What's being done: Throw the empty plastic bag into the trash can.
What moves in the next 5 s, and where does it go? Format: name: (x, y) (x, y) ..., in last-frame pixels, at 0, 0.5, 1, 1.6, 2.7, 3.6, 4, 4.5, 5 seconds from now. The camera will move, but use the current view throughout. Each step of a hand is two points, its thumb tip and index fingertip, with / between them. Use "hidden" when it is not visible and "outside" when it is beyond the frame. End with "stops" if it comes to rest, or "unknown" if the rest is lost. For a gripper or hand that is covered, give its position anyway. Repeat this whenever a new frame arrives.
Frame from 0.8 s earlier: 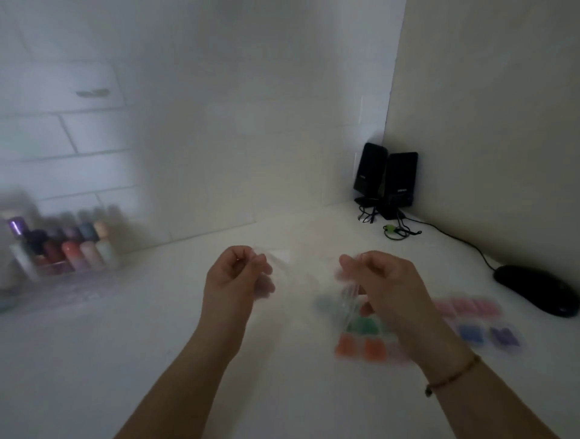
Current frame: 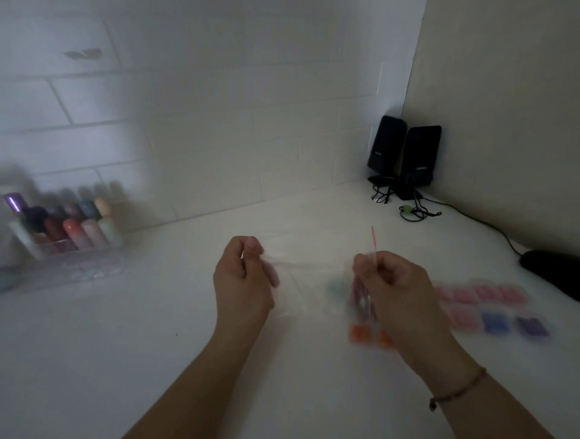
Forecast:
clear plastic zip bag: (313, 279) (318, 334) (307, 360) (312, 365) (331, 261) (337, 281) (345, 278) outside outside
left hand: (246, 240)/(263, 256) (280, 246)/(298, 266) (322, 280)/(330, 291) (324, 288)/(330, 298) (309, 268)/(312, 283) (297, 263)/(302, 255) (318, 271)/(294, 239) outside outside
right hand: (359, 256)/(356, 283) (353, 274)/(347, 291) (336, 283)/(337, 300) (328, 292)/(329, 307) (364, 267)/(355, 264) (383, 248)/(371, 267) (371, 268)/(395, 241) unknown

